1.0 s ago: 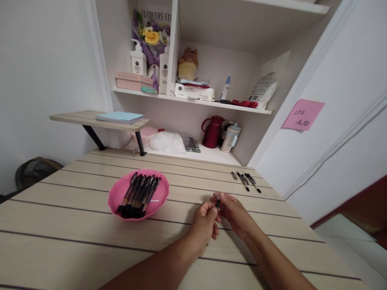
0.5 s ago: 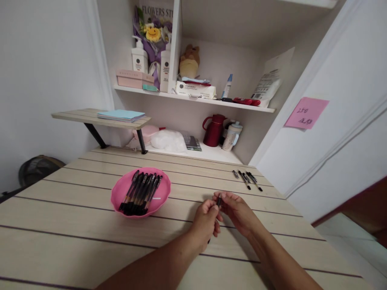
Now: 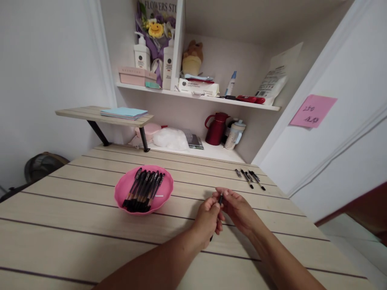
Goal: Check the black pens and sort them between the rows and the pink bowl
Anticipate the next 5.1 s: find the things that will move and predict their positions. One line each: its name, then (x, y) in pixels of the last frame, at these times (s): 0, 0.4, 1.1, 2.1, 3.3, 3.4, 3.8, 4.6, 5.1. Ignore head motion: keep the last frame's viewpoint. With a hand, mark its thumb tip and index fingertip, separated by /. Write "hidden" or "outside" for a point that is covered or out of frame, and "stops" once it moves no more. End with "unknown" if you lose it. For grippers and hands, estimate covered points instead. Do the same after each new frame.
black gel pen: (218, 208) (219, 210) (220, 210) (222, 208) (221, 208) (221, 208) (217, 216) (235, 176) (238, 176)
left hand: (220, 204)/(222, 206) (219, 205)/(223, 209) (222, 205)/(225, 209) (221, 206)/(225, 210) (221, 205)/(224, 209) (222, 205)/(224, 209) (220, 200)/(221, 203) (210, 190)/(212, 191) (213, 192)/(214, 193)
right hand: (225, 192)/(218, 194) (231, 186)/(228, 185) (246, 180)/(245, 180) (252, 182)/(253, 183) (253, 186)/(257, 191) (253, 187)/(257, 191) (241, 191)/(246, 197) (240, 187)/(240, 190) (242, 183)/(243, 186)

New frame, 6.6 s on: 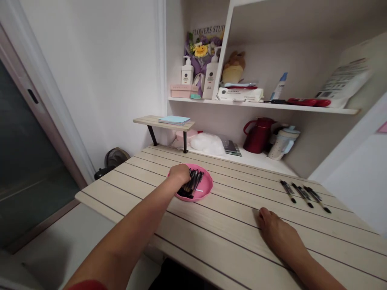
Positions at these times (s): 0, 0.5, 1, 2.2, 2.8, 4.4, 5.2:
black gel pen: hidden (201, 176) (246, 204) (244, 210) stops
clear and black pen cap: hidden (207, 167) (252, 191) (290, 192) hidden (277, 180) (277, 180)
left hand: (190, 179)/(187, 176) (207, 179)/(205, 179) (254, 202)/(253, 205) (254, 204)/(255, 206) (254, 204)/(254, 206) (252, 200)/(255, 207) (253, 201)/(257, 209)
right hand: (262, 221)/(263, 221) (254, 207)/(257, 216) (251, 187)/(246, 194) (290, 194)/(288, 195) (280, 181)/(280, 182) (260, 192)/(254, 196) (261, 193)/(257, 194)

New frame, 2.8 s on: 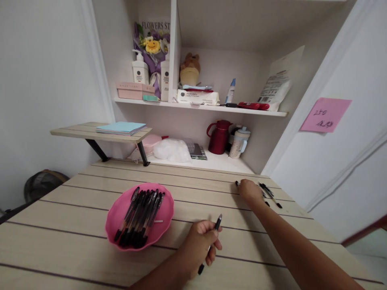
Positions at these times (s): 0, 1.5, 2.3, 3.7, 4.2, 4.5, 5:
black gel pen: (210, 244) (212, 253) (211, 252) (210, 244) stops
right hand: (241, 186)/(241, 187) (224, 217)/(219, 222) (225, 218)/(221, 219) (244, 193)/(244, 195) (249, 193)/(249, 194) (255, 201)/(255, 201) (244, 193)/(248, 197)

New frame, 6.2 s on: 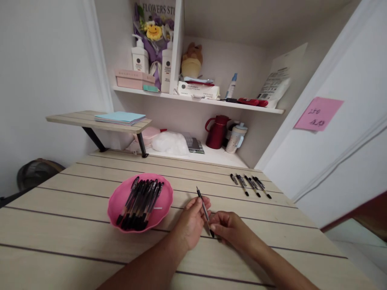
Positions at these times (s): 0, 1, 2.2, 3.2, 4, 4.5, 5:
black gel pen: (206, 213) (233, 180) stops
black gel pen: hidden hidden hidden (215, 236) (222, 242) (217, 238) (215, 234)
clear and black pen cap: hidden hidden hidden (224, 213) (233, 214) (244, 193) (237, 186)
left hand: (201, 199)/(204, 200) (203, 198)/(209, 201) (165, 186)/(167, 183) (228, 231)/(222, 223) (231, 238)/(233, 234) (224, 227)/(225, 222) (221, 220)/(223, 216)
right hand: (210, 225)/(215, 230) (238, 188)/(239, 189) (208, 221)/(210, 225) (231, 208)/(222, 212) (241, 202)/(232, 206) (239, 194)/(238, 191) (230, 178)/(229, 178)

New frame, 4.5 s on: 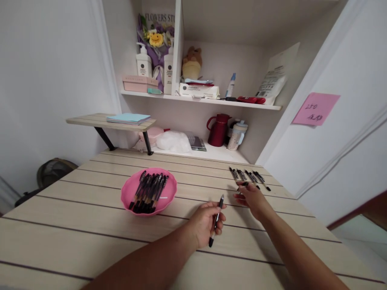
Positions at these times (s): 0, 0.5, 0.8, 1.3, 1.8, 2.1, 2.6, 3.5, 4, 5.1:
black gel pen: (216, 221) (215, 217) (215, 217) (216, 215) (215, 214) stops
clear and black pen cap: (243, 184) (236, 179) (232, 175) (226, 170) stops
left hand: (222, 211)/(224, 208) (219, 205)/(222, 203) (219, 205)/(221, 203) (222, 205)/(222, 203) (222, 204)/(220, 203) (223, 205)/(221, 203) (222, 204)/(222, 204) (220, 202)/(215, 198) (217, 197)/(217, 201) (218, 199)/(220, 204)
right hand: (238, 185)/(237, 183) (230, 172)/(229, 172) (228, 171)/(228, 170) (232, 173)/(232, 178) (231, 184)/(226, 176) (221, 177)/(220, 175) (219, 175)/(219, 176) (214, 185)/(212, 193) (218, 184)/(211, 190) (224, 182)/(220, 182)

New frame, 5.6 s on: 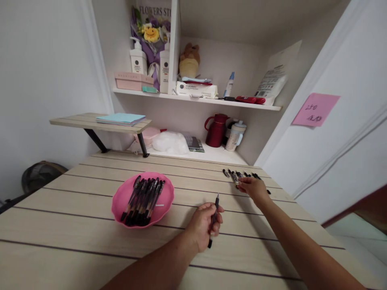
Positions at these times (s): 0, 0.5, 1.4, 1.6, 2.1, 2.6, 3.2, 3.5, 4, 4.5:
black gel pen: (214, 221) (214, 221) (215, 221) (214, 221) (215, 221) (211, 216) (212, 188) (222, 175) (225, 175) (225, 175)
left hand: (218, 207)/(220, 211) (218, 207)/(221, 211) (217, 206)/(221, 211) (217, 206)/(222, 211) (216, 206)/(221, 211) (212, 200)/(215, 203) (199, 192)/(206, 192) (203, 194)/(209, 193) (205, 194)/(211, 195) (206, 195)/(212, 196)
right hand: (236, 182)/(237, 183) (232, 180)/(231, 181) (228, 173)/(232, 177) (227, 173)/(232, 174) (227, 173)/(232, 175) (229, 178)/(230, 185) (218, 203)/(222, 211) (229, 183)/(229, 186) stops

